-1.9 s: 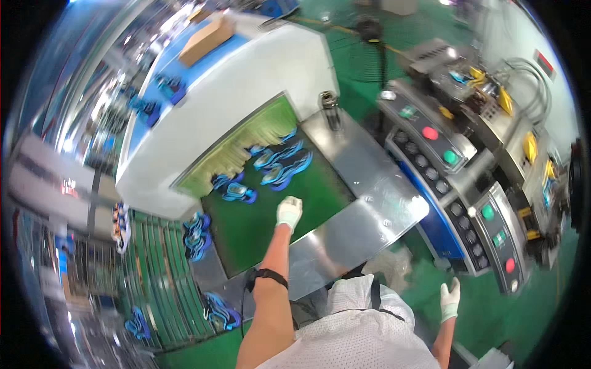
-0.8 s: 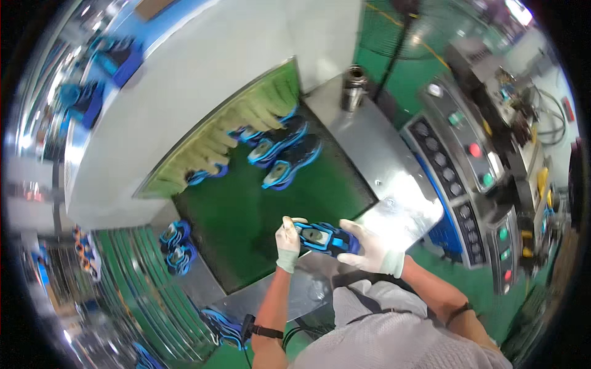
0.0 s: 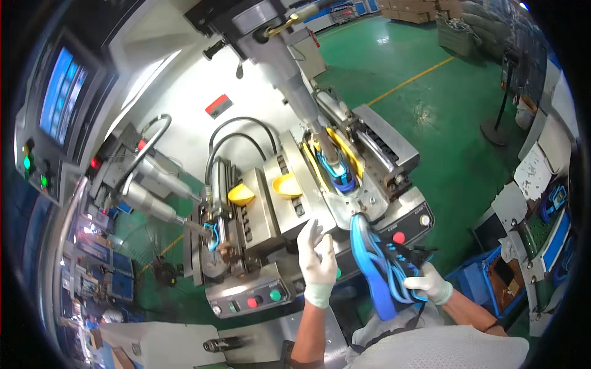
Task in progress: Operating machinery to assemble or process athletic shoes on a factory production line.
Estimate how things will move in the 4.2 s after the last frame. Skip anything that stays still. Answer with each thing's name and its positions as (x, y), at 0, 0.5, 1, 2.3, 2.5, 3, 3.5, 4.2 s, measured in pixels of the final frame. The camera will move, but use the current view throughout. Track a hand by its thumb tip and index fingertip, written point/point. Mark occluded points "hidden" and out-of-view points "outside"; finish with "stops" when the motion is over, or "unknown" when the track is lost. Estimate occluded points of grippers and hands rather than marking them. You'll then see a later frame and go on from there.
black and blue athletic shoe: (386, 266) (445, 231) (411, 208) (334, 166) stops
black and blue athletic shoe: (336, 171) (352, 176) (350, 187) (309, 343) stops
black and blue athletic shoe: outside outside outside outside outside outside (294, 351) (310, 261)
left hand: (331, 237)/(318, 219) (351, 176)/(324, 174) (338, 202)/(337, 197) (313, 353)/(297, 350) outside outside (291, 363)/(273, 354) (223, 257)/(209, 256)
right hand: (405, 285)/(400, 267) (451, 263)/(448, 244) (424, 228)/(424, 214) (367, 264)/(348, 246) (376, 272)/(358, 256) (353, 336)/(349, 317) (306, 345)/(303, 353) (332, 268)/(320, 256)

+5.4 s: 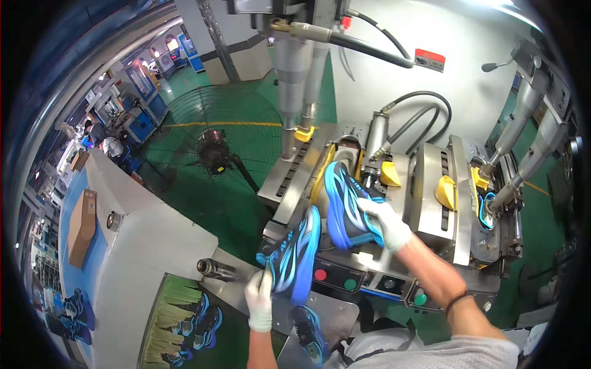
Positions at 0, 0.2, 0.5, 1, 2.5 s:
black and blue athletic shoe: (353, 207) (331, 186) (338, 183) (322, 202) hidden
black and blue athletic shoe: (294, 256) (275, 313) (282, 347) (294, 340) outside
left hand: (268, 274)/(271, 274) (258, 336)/(255, 332) (279, 365)/(271, 364) (313, 357)/(292, 354) outside
right hand: (361, 203)/(354, 196) (328, 178)/(330, 177) (334, 176)/(337, 174) (345, 264)/(342, 237) unknown

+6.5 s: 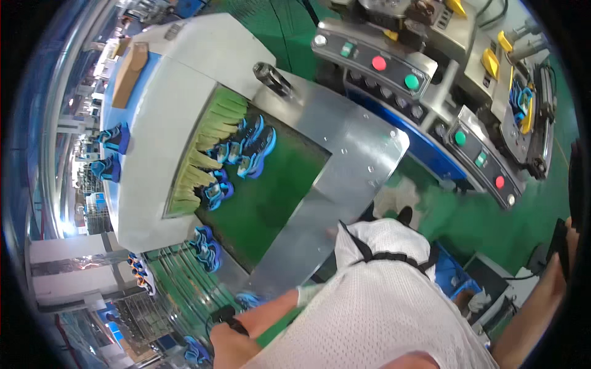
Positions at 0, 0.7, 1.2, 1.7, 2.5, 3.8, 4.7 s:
black and blue athletic shoe: (215, 194) (215, 194) (215, 194) (215, 194) (204, 182) (470, 181) (533, 160)
left hand: (329, 301)/(332, 296) (334, 215)/(343, 205) (99, 201)/(101, 255) (85, 200)/(91, 251) (202, 165)/(189, 161) (494, 134)/(505, 117) (493, 93)/(485, 84)

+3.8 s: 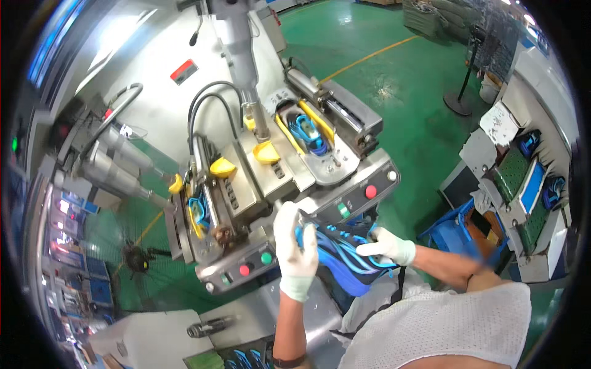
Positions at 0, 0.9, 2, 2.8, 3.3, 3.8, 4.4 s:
black and blue athletic shoe: (306, 131) (298, 162) (294, 308) stops
black and blue athletic shoe: (199, 212) (199, 212) (199, 212) (199, 212) (199, 212) (198, 214) (258, 325)
black and blue athletic shoe: (346, 254) (353, 136) (292, 121) stops
black and blue athletic shoe: outside outside outside (272, 346) (254, 238) (267, 201) (191, 212)
left hand: (307, 229)/(296, 210) (284, 184)/(279, 181) (310, 319)/(294, 321) (282, 355)/(275, 351) (213, 224)/(197, 216) (195, 208)/(183, 212) (263, 332)/(254, 341)
right hand: (356, 255)/(349, 245) (369, 145)/(366, 140) (327, 221)/(306, 205) (292, 314)/(299, 312) (289, 234)/(272, 234) (300, 212)/(290, 202) (194, 203)/(198, 203)

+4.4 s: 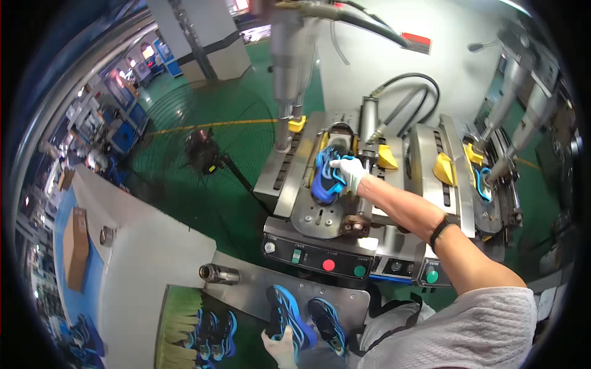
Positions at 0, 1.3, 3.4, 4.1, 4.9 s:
black and blue athletic shoe: (289, 320) (316, 329) hidden hidden hidden
black and blue athletic shoe: (330, 173) (318, 164) stops
black and blue athletic shoe: outside outside outside outside (358, 356)
left hand: (289, 329)/(268, 328) (336, 341)/(310, 340) (290, 348)/(295, 348) outside (369, 353)/(365, 336)
right hand: (329, 163)/(333, 166) (343, 319)/(340, 302) (430, 326)/(429, 317) (386, 326)/(388, 316) (365, 358)/(369, 337)

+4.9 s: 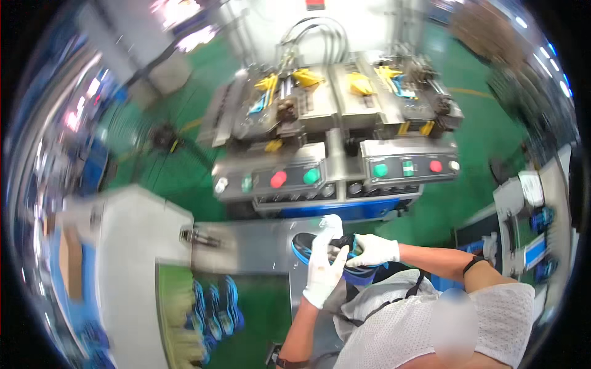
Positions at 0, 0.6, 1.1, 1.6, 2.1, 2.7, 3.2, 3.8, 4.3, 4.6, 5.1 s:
black and blue athletic shoe: (399, 87) (399, 87) (399, 87) (397, 106) (389, 151) (308, 240) (303, 253) stops
black and blue athletic shoe: (260, 103) (260, 103) (260, 103) (260, 103) (260, 103) (260, 103) (260, 103) (260, 103) (260, 103) (260, 103) (261, 118)
black and blue athletic shoe: (332, 252) (474, 165) (480, 150) (476, 155) (416, 110) (416, 105) (404, 97) stops
black and blue athletic shoe: (230, 306) (230, 306) (230, 306) (230, 306) (230, 306) (230, 306) (232, 305) (277, 301) (314, 227) (358, 145) (369, 139)
left hand: (346, 251)/(334, 232) (407, 129)/(399, 116) (392, 104)/(374, 97) (388, 110)/(379, 99) (368, 176)/(350, 168) (322, 255)/(299, 254) (244, 287)/(228, 287) (279, 304)/(274, 306) (301, 238)/(288, 216) (261, 125)/(244, 118) (248, 123)/(241, 124)
right hand: (348, 264)/(345, 244) (471, 187)/(462, 176) (478, 176)/(467, 167) (474, 181)/(467, 176) (416, 107)/(413, 110) (407, 103)/(411, 100) (378, 192)/(368, 168) (342, 260)/(336, 245) (341, 216)/(319, 225) (392, 145)/(359, 145) (393, 144)/(373, 139)

